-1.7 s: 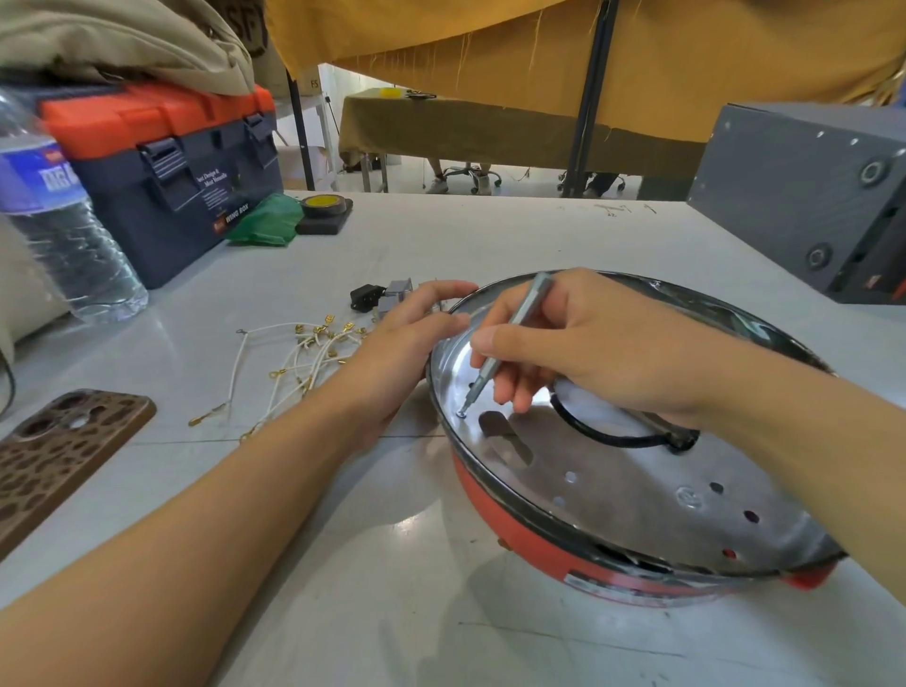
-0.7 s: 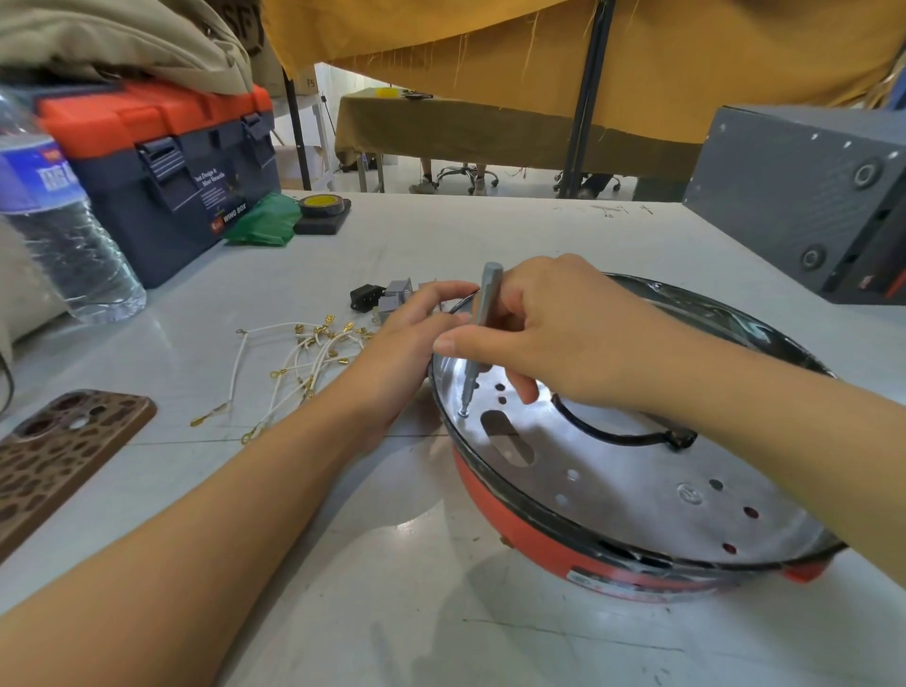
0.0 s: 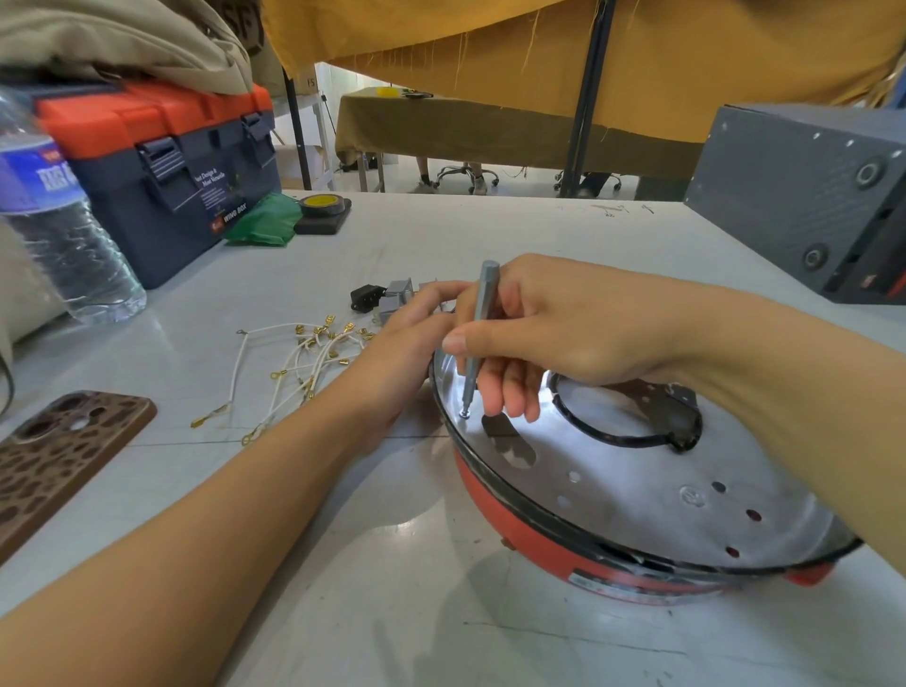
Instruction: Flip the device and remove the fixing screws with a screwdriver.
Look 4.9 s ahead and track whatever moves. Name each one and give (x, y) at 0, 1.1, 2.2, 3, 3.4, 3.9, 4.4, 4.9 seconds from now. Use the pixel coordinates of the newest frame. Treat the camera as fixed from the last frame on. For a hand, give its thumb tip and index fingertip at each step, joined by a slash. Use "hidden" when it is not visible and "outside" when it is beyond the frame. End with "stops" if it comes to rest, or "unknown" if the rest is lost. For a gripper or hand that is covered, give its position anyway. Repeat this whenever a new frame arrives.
right hand: (440, 337)/(471, 384) (432, 285)/(507, 334) (435, 320)/(491, 369) (443, 313)/(492, 370) (427, 316)/(452, 353) (449, 318)/(459, 364) (414, 309)/(444, 358) (460, 319)/(478, 355)

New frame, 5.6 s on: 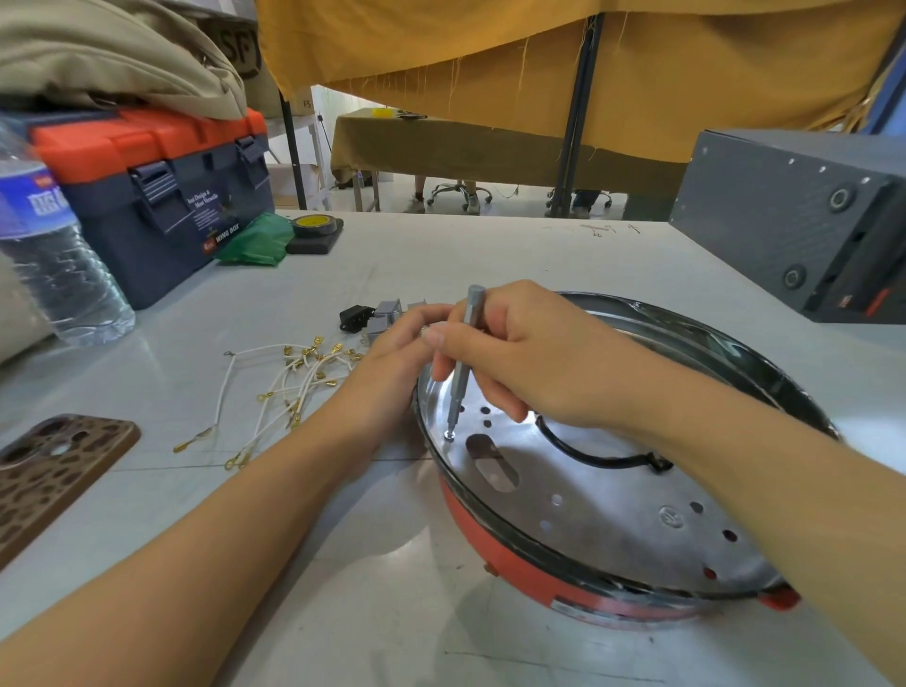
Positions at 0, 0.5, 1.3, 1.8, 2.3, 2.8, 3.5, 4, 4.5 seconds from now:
slim gray screwdriver: (463, 358) (463, 361) (472, 358) (471, 358) (469, 355) (470, 357) (474, 359) (484, 360) (490, 359)
left hand: (458, 322)/(476, 323) (460, 332)/(476, 316) (457, 334)/(477, 311) (457, 335)/(477, 313) (456, 334)/(478, 320) (454, 332)/(476, 322) (457, 351)/(475, 344) (455, 415)/(462, 415) (459, 438)/(472, 421)
right hand: (424, 323)/(439, 382) (431, 346)/(442, 383) (438, 346)/(448, 391) (441, 347)/(460, 386) (436, 331)/(444, 382) (430, 327)/(446, 391) (435, 339)/(452, 383) (461, 362)/(469, 388) (469, 349)/(490, 369)

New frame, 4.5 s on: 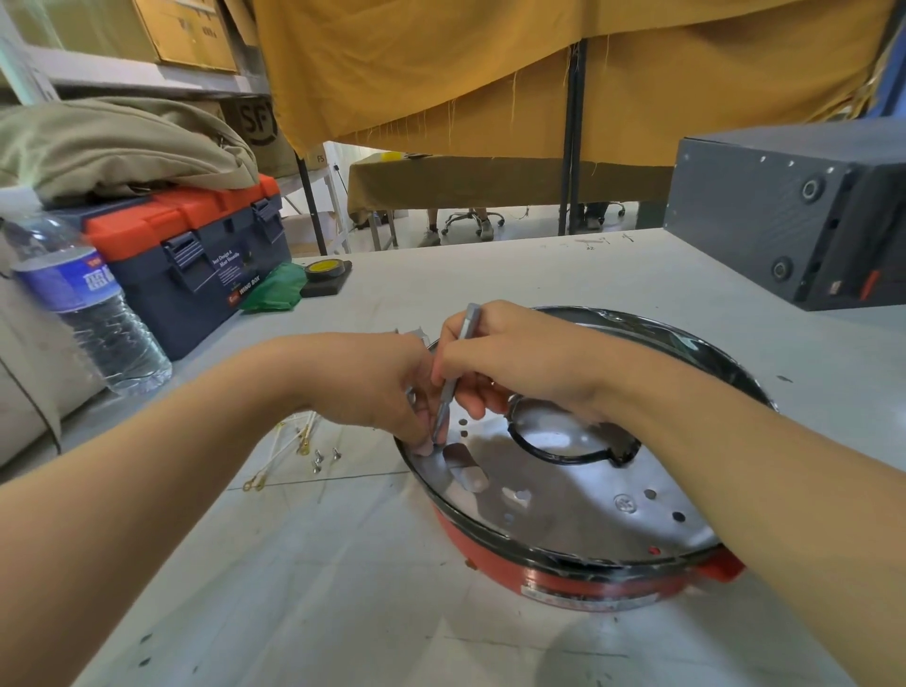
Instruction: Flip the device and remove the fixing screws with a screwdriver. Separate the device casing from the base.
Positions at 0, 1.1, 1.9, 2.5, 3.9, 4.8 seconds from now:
slim gray screwdriver: (454, 374) (512, 413) (524, 410) (670, 353) (593, 253) (640, 267)
round metal casing pan: (583, 439) (583, 439) (583, 439) (576, 424) (517, 284) (501, 302)
red plastic base ring: (575, 582) (575, 582) (575, 582) (575, 582) (589, 464) (548, 471)
left hand: (438, 447)/(452, 432) (327, 433)/(342, 437) (352, 408)/(351, 411) (403, 381)/(437, 381) (467, 364)/(484, 358) (451, 365)/(464, 360)
right hand: (437, 367)/(453, 382) (462, 425)/(463, 443) (469, 420)/(464, 431) (599, 365)/(593, 369) (568, 307)/(569, 307) (634, 282)/(601, 261)

